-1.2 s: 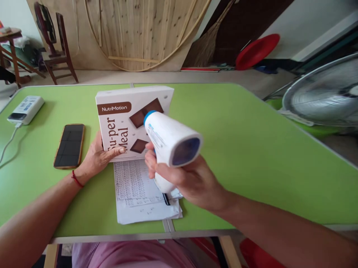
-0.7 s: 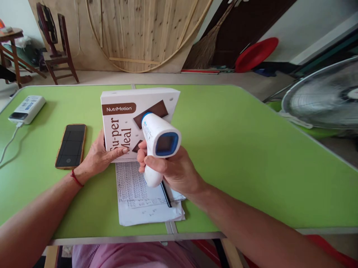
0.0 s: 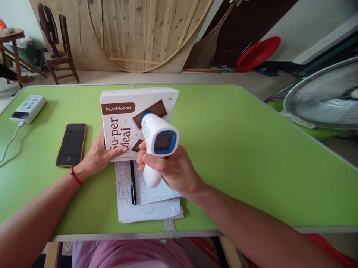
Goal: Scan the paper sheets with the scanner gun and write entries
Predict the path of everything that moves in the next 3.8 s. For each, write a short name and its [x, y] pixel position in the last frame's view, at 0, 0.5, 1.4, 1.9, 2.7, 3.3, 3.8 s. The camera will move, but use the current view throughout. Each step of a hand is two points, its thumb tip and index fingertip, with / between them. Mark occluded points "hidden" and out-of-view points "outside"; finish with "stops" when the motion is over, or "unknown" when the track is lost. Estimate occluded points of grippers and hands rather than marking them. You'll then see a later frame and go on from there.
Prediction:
white NutriMotion meal box: [136, 124] [135, 123] [134, 123] [137, 124] [124, 110] [125, 111] [127, 109]
white and blue scanner gun: [157, 144] [157, 145] [180, 138] [176, 143] stops
black pen: [133, 182] [133, 182] [133, 182] [133, 182] [141, 180] [182, 157] [185, 160]
left hand: [129, 149]/[124, 136] [129, 149]/[124, 135] [130, 151]/[124, 140] [128, 153]/[122, 138] [122, 143]/[106, 118] [123, 147]/[109, 124] [124, 146]/[113, 131]
right hand: [138, 158]/[144, 157] [138, 158]/[143, 154] [178, 148]/[174, 134] [175, 150]/[168, 140] [147, 173]/[136, 175] [160, 159]/[157, 156] [155, 158]/[156, 160]

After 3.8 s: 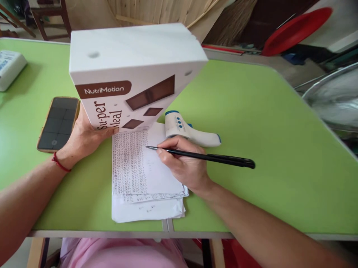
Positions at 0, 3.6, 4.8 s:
black pen: [201, 156] [203, 154] [178, 171]
right hand: [159, 149]/[161, 152] [161, 147]/[162, 152] [172, 150]/[155, 148]

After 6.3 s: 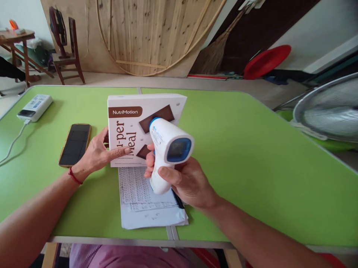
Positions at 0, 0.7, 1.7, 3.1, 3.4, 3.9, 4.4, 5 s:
white NutriMotion meal box: [143, 130] [144, 128] [143, 126] [136, 108] stops
white and blue scanner gun: [168, 151] [170, 152] [203, 132] [181, 145] stops
black pen: [178, 200] [178, 200] [178, 200] [203, 189] [193, 157] [196, 172] [192, 171] [193, 170]
left hand: [133, 150]/[124, 137] [133, 151]/[122, 136] [129, 151]/[122, 131] [147, 221]/[145, 181] [148, 223]/[145, 181] [146, 200]/[143, 182] stops
right hand: [156, 169]/[151, 161] [157, 171]/[152, 165] [192, 151]/[191, 132] [181, 173]/[177, 151] [165, 155]/[157, 159] [159, 165]/[161, 169] stops

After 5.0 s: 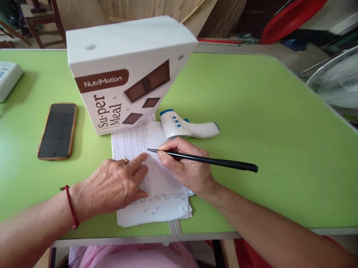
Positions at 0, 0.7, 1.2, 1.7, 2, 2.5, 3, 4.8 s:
white and blue scanner gun: [186, 127] [186, 127] [186, 127] [186, 127] [186, 127] [186, 127] [186, 127] [310, 97]
black pen: [203, 159] [205, 160] [206, 160] [209, 157] [207, 158] [209, 158] [209, 159] [194, 222]
left hand: [140, 190]/[140, 170] [139, 189]/[139, 170] [141, 189]/[140, 170] [141, 189]/[140, 169] [139, 188]/[140, 169] [140, 189]/[140, 169] [140, 188]/[141, 169] [108, 118]/[104, 108]
right hand: [159, 150]/[162, 156] [161, 150]/[163, 156] [161, 150]/[164, 157] [163, 148]/[166, 156] [162, 149]/[165, 156] [162, 149]/[167, 156] [162, 149]/[167, 156] [231, 137]/[221, 114]

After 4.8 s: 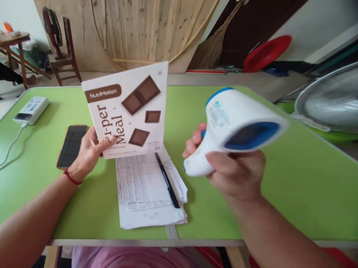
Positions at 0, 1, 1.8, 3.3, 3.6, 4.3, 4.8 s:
white NutriMotion meal box: [129, 112] [149, 132] [149, 131] [130, 110] [132, 110] stops
white and blue scanner gun: [232, 128] [179, 158] [181, 158] [173, 142] [177, 142] stops
black pen: [167, 180] [167, 180] [167, 180] [167, 180] [167, 180] [208, 164] [188, 169]
left hand: [116, 137]/[113, 129] [133, 162]/[129, 146] [133, 162]/[129, 144] [116, 139]/[112, 128] [117, 140]/[102, 123] [145, 190]/[143, 180] [143, 190]/[141, 173]
right hand: [197, 151]/[192, 136] [168, 178]/[162, 171] [167, 178]/[161, 171] [177, 149]/[168, 137] [179, 149]/[169, 143] [168, 161]/[170, 161] [156, 166]/[161, 169]

